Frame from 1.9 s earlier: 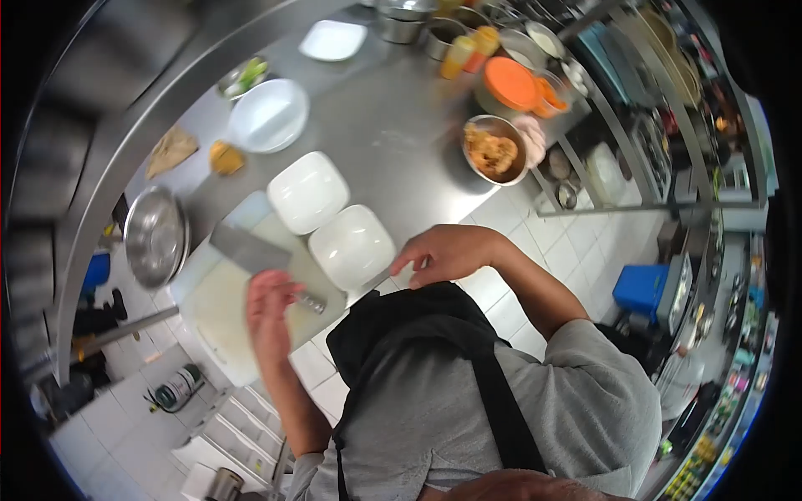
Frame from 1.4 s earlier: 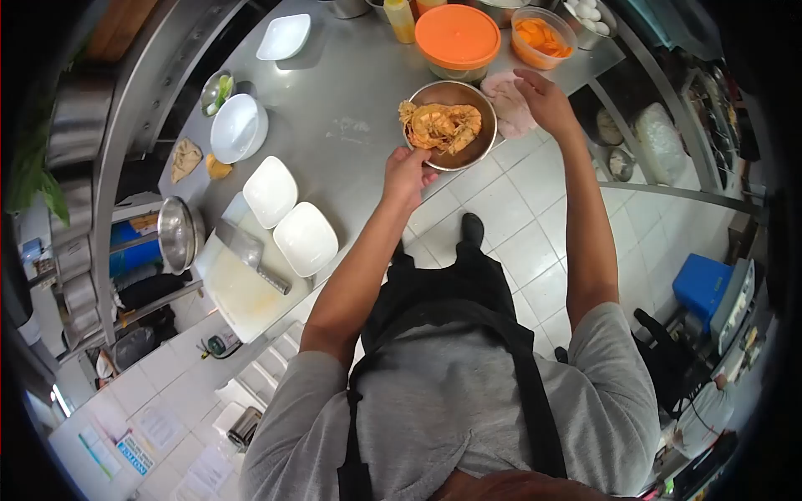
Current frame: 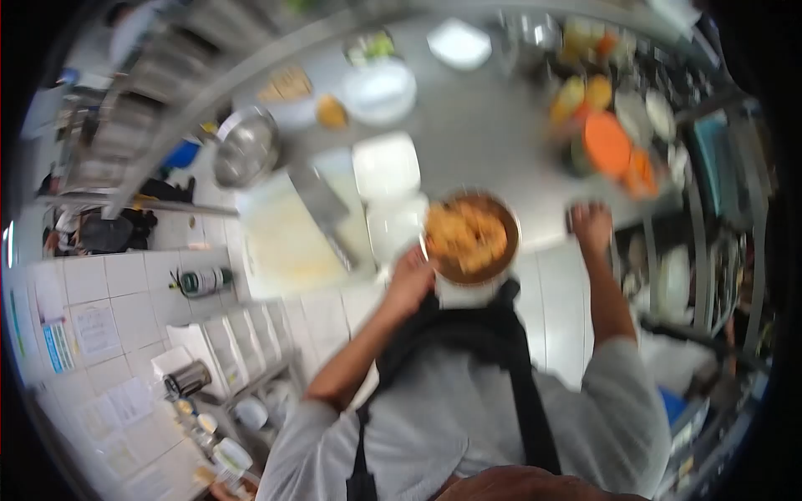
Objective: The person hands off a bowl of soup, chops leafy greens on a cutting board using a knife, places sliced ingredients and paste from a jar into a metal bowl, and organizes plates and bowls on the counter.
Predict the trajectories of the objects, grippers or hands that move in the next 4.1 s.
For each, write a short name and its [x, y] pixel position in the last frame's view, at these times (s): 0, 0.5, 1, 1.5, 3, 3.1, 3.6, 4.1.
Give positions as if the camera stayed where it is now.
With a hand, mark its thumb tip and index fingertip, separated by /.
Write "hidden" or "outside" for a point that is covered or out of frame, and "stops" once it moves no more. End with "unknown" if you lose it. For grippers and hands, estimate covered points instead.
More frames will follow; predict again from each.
metal bowl of fried prawns: [470, 237] [562, 215] [581, 211] [581, 211] [582, 207] [585, 206] [581, 192] [582, 193]
pink cloth: [581, 218] [597, 222] [604, 261] [615, 266] [610, 198] stops
white square dish: [396, 229] [396, 229] [396, 229] [396, 229] [449, 227] [469, 219] [505, 199] [512, 202]
white square dish: [386, 167] [386, 167] [386, 167] [386, 167] [429, 155] [441, 150] [479, 129] [481, 129]
left hand: [439, 262]/[442, 253] [541, 231]/[535, 229] [618, 291]/[621, 260] [635, 290]/[642, 280] [448, 195]/[449, 185] [462, 187]/[464, 177] [496, 169]/[499, 155] [636, 150]/[612, 80]
right hand: [580, 206]/[589, 209] [602, 228]/[610, 224] [637, 239]/[610, 252] [641, 248]/[634, 246] [607, 211]/[607, 209] [611, 209]/[610, 209] [608, 199]/[614, 195] unknown

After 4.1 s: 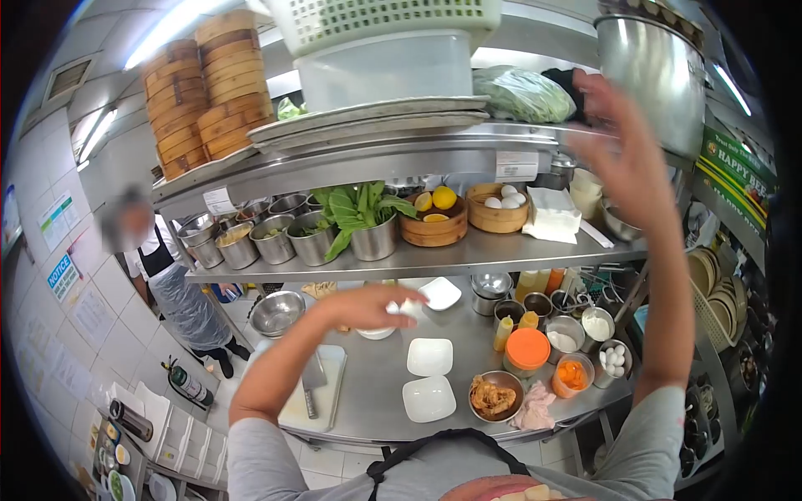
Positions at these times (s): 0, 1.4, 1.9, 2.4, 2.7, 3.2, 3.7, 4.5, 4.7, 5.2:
white plastic basket of greens: [382, 23] hidden hidden [386, 475] [402, 459] [397, 428] [393, 420] [396, 422] [397, 420] [391, 423]
bunch of leafy greens: hidden hidden hidden hidden hidden hidden hidden hidden [403, 374] [370, 374]
left hand: [415, 323]/[426, 302] [99, 190]/[227, 139] unknown
right hand: [575, 137]/[582, 84] [618, 306]/[621, 234] outside/[543, 497] [480, 497]/[493, 482] [482, 484]/[493, 471] [464, 463]/[473, 452] [466, 459]/[469, 448] [475, 443]/[474, 440] [472, 449]/[473, 437] [411, 430]/[415, 406]

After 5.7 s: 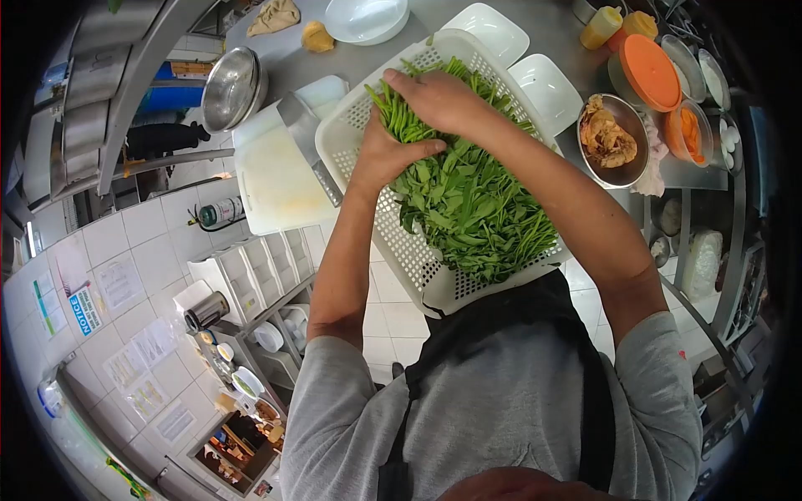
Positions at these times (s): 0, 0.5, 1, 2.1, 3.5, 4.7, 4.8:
white plastic basket of greens: [449, 175] [449, 175] [449, 175] [449, 175] [445, 173] [489, 219] [569, 217]
bunch of leafy greens: [403, 115] [407, 127] [420, 140] [366, 139] [247, 231] [274, 191] [274, 191]
left hand: [438, 145]/[417, 100] [436, 149]/[420, 118] [444, 162]/[427, 128] [399, 153]/[378, 128] [222, 236]/[218, 212] [204, 220]/[211, 202] [214, 220]/[217, 202]
right hand: [380, 76]/[412, 102] [507, 118]/[480, 92] [466, 104]/[458, 86] [426, 136]/[425, 96] [525, 223]/[506, 181] [613, 341]/[626, 342] [688, 370]/[702, 366]

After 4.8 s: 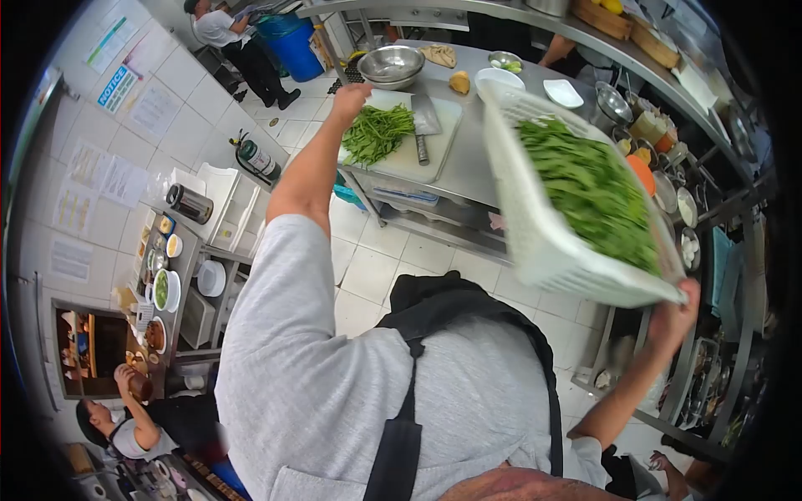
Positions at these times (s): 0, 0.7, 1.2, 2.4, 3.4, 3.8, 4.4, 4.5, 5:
white plastic basket of greens: [579, 194] [673, 21] hidden hidden hidden hidden hidden hidden hidden
steel cleaver: [425, 121] [425, 121] [425, 121] [423, 115] [397, 106] [398, 112] [394, 99] [387, 105] [379, 116]
left hand: [367, 89]/[371, 87] [359, 131]/[365, 123] [355, 120]/[360, 114] [374, 84]/[371, 77] [400, 137]/[388, 117] [400, 135]/[390, 116] [383, 137]/[370, 107] [383, 141]/[368, 112] [387, 144]/[370, 122]

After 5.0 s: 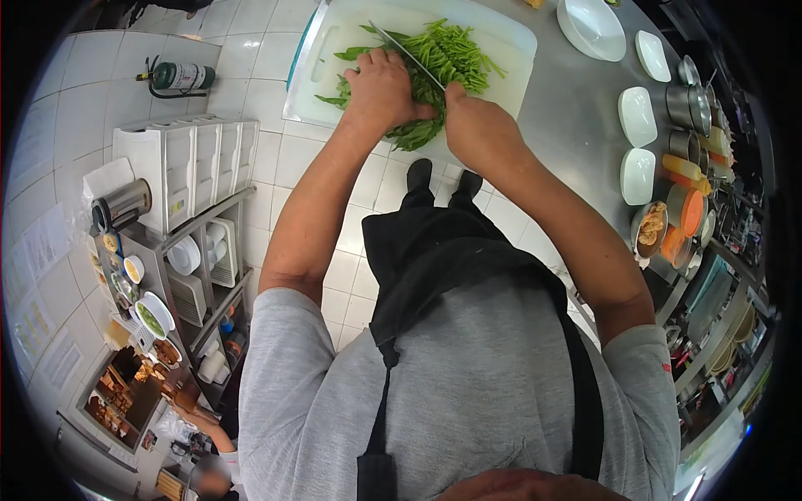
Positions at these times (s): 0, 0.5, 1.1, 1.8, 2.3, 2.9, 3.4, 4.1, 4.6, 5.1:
steel cleaver: [412, 60] [432, 52] [582, 133] [575, 146] stops
steel mixing bowl: [695, 109] [695, 109] [695, 109] [695, 109] [702, 114] [679, 259] [652, 297] [624, 307] [627, 304] [615, 293]
small steel mixing bowl: hidden hidden hidden [727, 168] [717, 135] [695, 278] [654, 326] [630, 327] [620, 332] [641, 260]
small steel mixing bowl: hidden hidden hidden hidden hidden [684, 264] [655, 302] [625, 313] [614, 326] hidden
left hand: [428, 116]/[387, 61] [419, 103]/[383, 58] [462, 89]/[452, 15] [702, 161]/[690, 149] [699, 115]/[695, 110] [681, 256]/[678, 252] [644, 300]/[643, 297] [620, 303]/[618, 302] [621, 299]/[620, 298] [606, 290]/[606, 286]
right hand: [461, 117]/[462, 109] [490, 132]/[491, 117] [588, 186]/[596, 161] [583, 313]/[585, 307] [622, 323]/[624, 318] [703, 283]/[708, 278] [660, 340]/[662, 335] [630, 324]/[631, 318] [614, 341]/[614, 338] [637, 257]/[634, 253]

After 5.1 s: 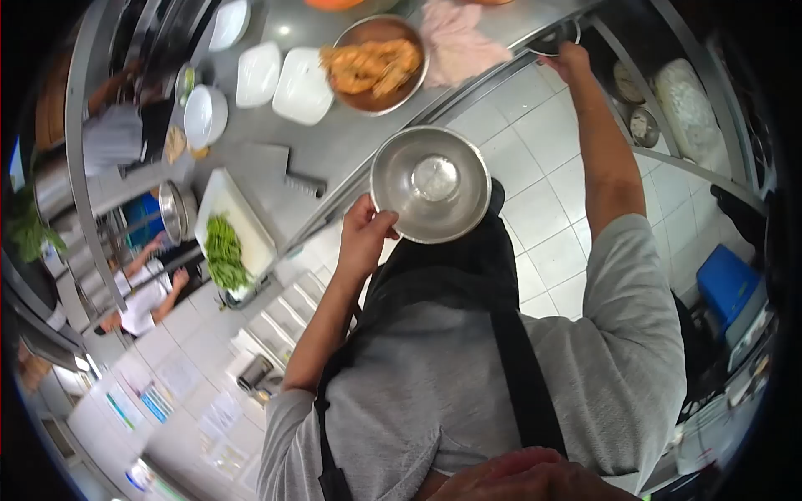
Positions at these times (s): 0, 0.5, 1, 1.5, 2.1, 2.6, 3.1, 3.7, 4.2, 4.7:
bunch of leafy greens: [226, 252] [226, 252] [226, 252] [226, 252] [228, 258] [205, 286] [191, 221] [241, 220] [248, 214] [257, 191]
steel mixing bowl: [430, 184] [484, 192] [247, 200] [251, 210] stops
small steel mixing bowl: [554, 36] [588, 172] [315, 201] [281, 160] stops
left hand: [396, 210]/[395, 204] [477, 229]/[488, 230] [259, 221]/[262, 216] [221, 292]/[212, 299] [225, 272]/[206, 268] [190, 307]/[181, 303] [211, 249]/[192, 230] [208, 229]/[201, 211] [207, 226]/[209, 209] [239, 206]/[231, 196]
right hand: [552, 40]/[549, 41] [587, 179]/[585, 180] [344, 191]/[352, 179] [274, 205]/[283, 174] [226, 258]/[209, 258] [205, 269]/[187, 266] [171, 254]/[147, 240] [230, 229]/[212, 215] [246, 231]/[226, 208] [249, 211]/[243, 199]

